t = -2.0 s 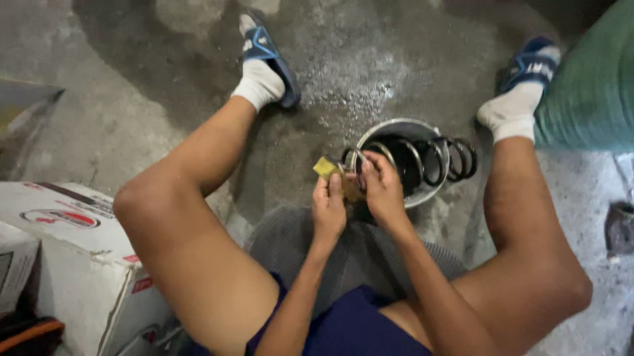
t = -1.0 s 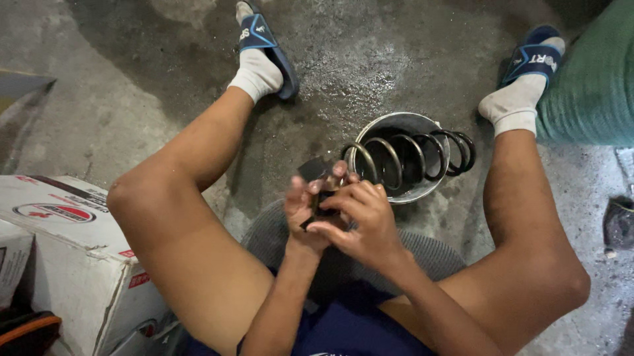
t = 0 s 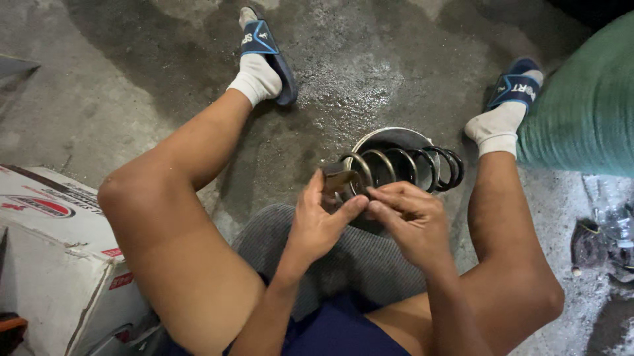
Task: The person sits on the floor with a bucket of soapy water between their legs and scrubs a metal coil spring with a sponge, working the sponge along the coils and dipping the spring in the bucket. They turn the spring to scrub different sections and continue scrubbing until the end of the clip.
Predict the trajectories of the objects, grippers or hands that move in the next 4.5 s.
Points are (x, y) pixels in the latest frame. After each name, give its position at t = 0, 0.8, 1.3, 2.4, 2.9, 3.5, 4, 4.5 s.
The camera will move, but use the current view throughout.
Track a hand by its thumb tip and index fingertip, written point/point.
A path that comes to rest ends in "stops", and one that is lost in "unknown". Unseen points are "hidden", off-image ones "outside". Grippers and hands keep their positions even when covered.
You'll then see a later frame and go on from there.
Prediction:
black metal coil spring: (398, 170) (398, 170) (398, 170) (398, 170) (398, 170) (398, 170) (409, 179) (418, 176)
yellow-backed black sandpaper: (342, 184) (373, 163) (364, 182) (365, 215) (298, 176) (302, 164) (341, 189) (351, 190)
torn piece of black sandpaper: hidden hidden hidden hidden (442, 166) (384, 147) hidden hidden
left hand: (365, 201)/(343, 174) (332, 185)/(323, 169) (333, 190)/(332, 193) (352, 196)/(350, 197) (283, 158)/(297, 150) (291, 161)/(294, 148) (355, 214)/(351, 192) (339, 185)/(341, 188)
right hand: (373, 206)/(369, 190) (373, 195)/(381, 191) (376, 197)/(368, 180) (409, 161)/(402, 188) (453, 150)/(444, 161) (393, 162)/(383, 136) (380, 157)/(384, 149) (386, 152)/(381, 146)

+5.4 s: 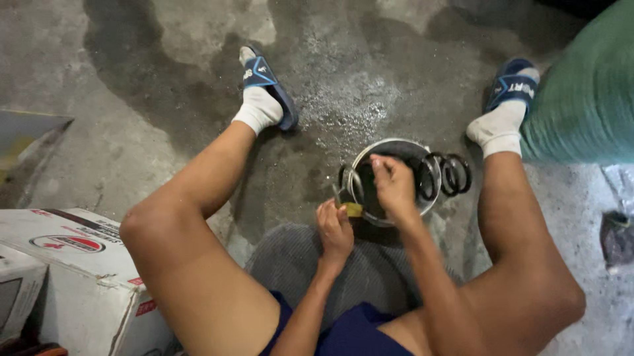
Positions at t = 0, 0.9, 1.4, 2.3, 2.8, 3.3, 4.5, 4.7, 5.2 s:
black metal coil spring: (406, 178) (400, 186) (406, 188) (403, 184) (391, 183) (398, 175) (391, 174) (385, 171) (388, 164)
yellow-backed black sandpaper: (350, 208) (346, 194) (344, 149) (349, 146) (342, 172) (346, 189) (346, 175) (343, 158) (377, 180)
left hand: (343, 206)/(339, 201) (340, 185)/(337, 187) (332, 136)/(333, 155) (341, 131)/(338, 151) (328, 160)/(333, 171) (346, 186)/(343, 193) (337, 168)/(340, 175) (334, 150)/(337, 156) (374, 194)/(366, 174)
right hand: (376, 159)/(370, 157) (386, 159)/(375, 157) (379, 166)/(380, 151) (382, 171)/(368, 174) (382, 167)/(373, 167) (398, 162)/(381, 165) (388, 161)/(375, 166) (384, 171)/(376, 182) (398, 162)/(387, 173)

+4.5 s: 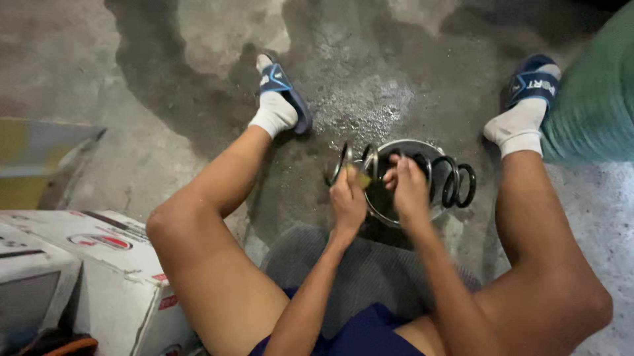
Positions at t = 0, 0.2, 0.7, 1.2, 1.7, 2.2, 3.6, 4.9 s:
black metal coil spring: (402, 175) (396, 172) (400, 164) (396, 169) (395, 178) (392, 176) (394, 175) (379, 175)
yellow-backed black sandpaper: (359, 177) (355, 159) (389, 181) (377, 187) (388, 158) (378, 149) (378, 142) hidden
left hand: (349, 170)/(353, 177) (346, 152)/(349, 158) (386, 195)/(377, 175) (371, 184)/(375, 187) (377, 138)/(381, 157) (377, 143)/(383, 152) (367, 137)/(379, 153) (359, 146)/(352, 159)
right hand: (400, 162)/(387, 167) (396, 172)/(389, 183) (410, 163)/(400, 174) (402, 164)/(391, 172) (392, 175)/(387, 184) (389, 178)/(385, 186) (402, 168)/(391, 179) (410, 201)/(434, 156)

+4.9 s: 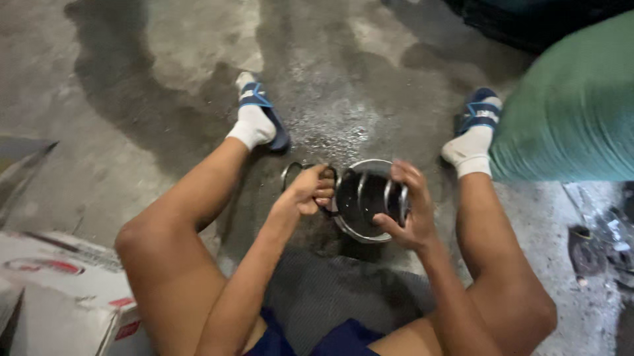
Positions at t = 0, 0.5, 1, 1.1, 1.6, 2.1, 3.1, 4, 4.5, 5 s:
black metal coil spring: (349, 192) (355, 189) (350, 195) (350, 199) (355, 200) (340, 204) (354, 228) (347, 220) (353, 210) (349, 199)
yellow-backed black sandpaper: hidden (346, 170) (329, 176) (324, 177) (341, 185) (325, 184) (347, 202) (352, 199) (363, 194) (359, 182)
left hand: (329, 164)/(323, 177) (333, 167)/(344, 182) (317, 162)/(316, 182) (324, 162)/(319, 186) (335, 178)/(347, 194) (326, 177)/(322, 189) (350, 194)/(347, 210) (353, 194)/(358, 209) (369, 178)/(365, 197) (358, 168)/(365, 191)
right hand: (377, 217)/(399, 175) (410, 187)/(416, 174) (370, 237)/(400, 190) (368, 235)/(393, 199) (411, 192)/(425, 168) (370, 278)/(387, 217) (376, 268)/(392, 237) (406, 226)/(426, 182) (364, 293)/(373, 255) (371, 236)/(375, 239)

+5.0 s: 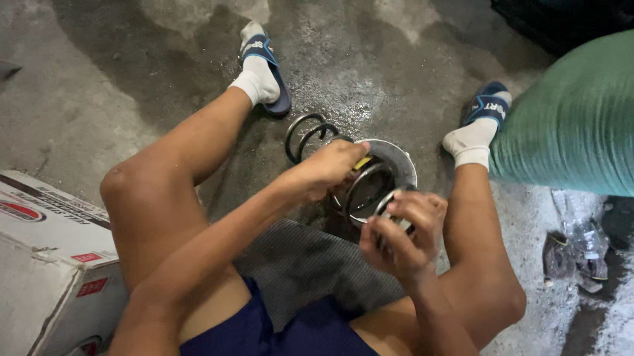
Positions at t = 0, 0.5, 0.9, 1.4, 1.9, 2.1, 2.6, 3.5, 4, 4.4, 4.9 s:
black metal coil spring: (352, 178) (365, 178) (373, 168) (354, 172) (368, 165) (355, 150) (344, 158) (341, 159) (346, 162) (396, 177) (431, 186)
yellow-backed black sandpaper: (362, 161) (368, 157) (390, 161) (366, 162) (389, 160) (402, 166) (374, 158) (384, 165) (391, 175) (424, 196) (407, 201)
left hand: (363, 146)/(367, 171) (371, 156)/(373, 166) (387, 148)/(385, 157) (366, 147)/(366, 164) (389, 141)/(393, 159) (400, 151)/(390, 155) (370, 134)/(374, 154) (378, 148)/(378, 161) (386, 156)/(383, 167) (422, 178)/(415, 179) (411, 196)/(406, 193)
right hand: (372, 220)/(378, 224) (406, 194)/(425, 195) (439, 161)/(448, 162) (380, 233)/(415, 196) (421, 193)/(454, 184) (434, 162)/(442, 162) (378, 196)/(397, 167) (408, 172)/(407, 165) (389, 198)/(414, 171) (445, 195)/(465, 172) (494, 209)/(527, 192)

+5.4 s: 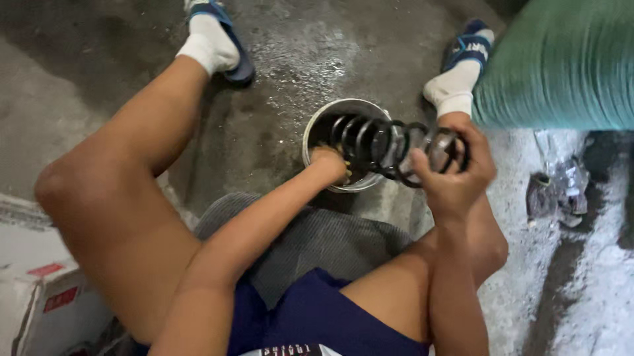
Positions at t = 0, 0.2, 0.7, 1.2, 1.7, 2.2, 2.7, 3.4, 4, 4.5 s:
black metal coil spring: (394, 146) (388, 142) (371, 127) (366, 129) (355, 118) (346, 140) (346, 135) (351, 135) (351, 116) (367, 111)
yellow-backed black sandpaper: (345, 173) (343, 168) (338, 155) (332, 136) (322, 136) (323, 158) (327, 156) (334, 152) (341, 151) (355, 139)
torn piece of black sandpaper: hidden hidden hidden hidden hidden hidden (348, 174) (402, 137) (382, 116) (404, 110)
left hand: (347, 182)/(340, 166) (357, 179)/(345, 158) (344, 186)/(339, 182) (331, 158)/(326, 151) (323, 151)/(330, 143) (322, 169)/(329, 164) (328, 167)/(338, 159) (334, 166)/(343, 158) (342, 157)/(334, 137) (356, 147)/(355, 124)
right hand: (419, 152)/(453, 129) (393, 140)/(425, 116) (355, 116)/(378, 91) (343, 139)/(365, 95) (367, 107)/(372, 86) (351, 159)/(364, 147) (349, 177)/(357, 181) (395, 146)/(404, 136) (390, 123)/(385, 116) (402, 123)/(401, 115)

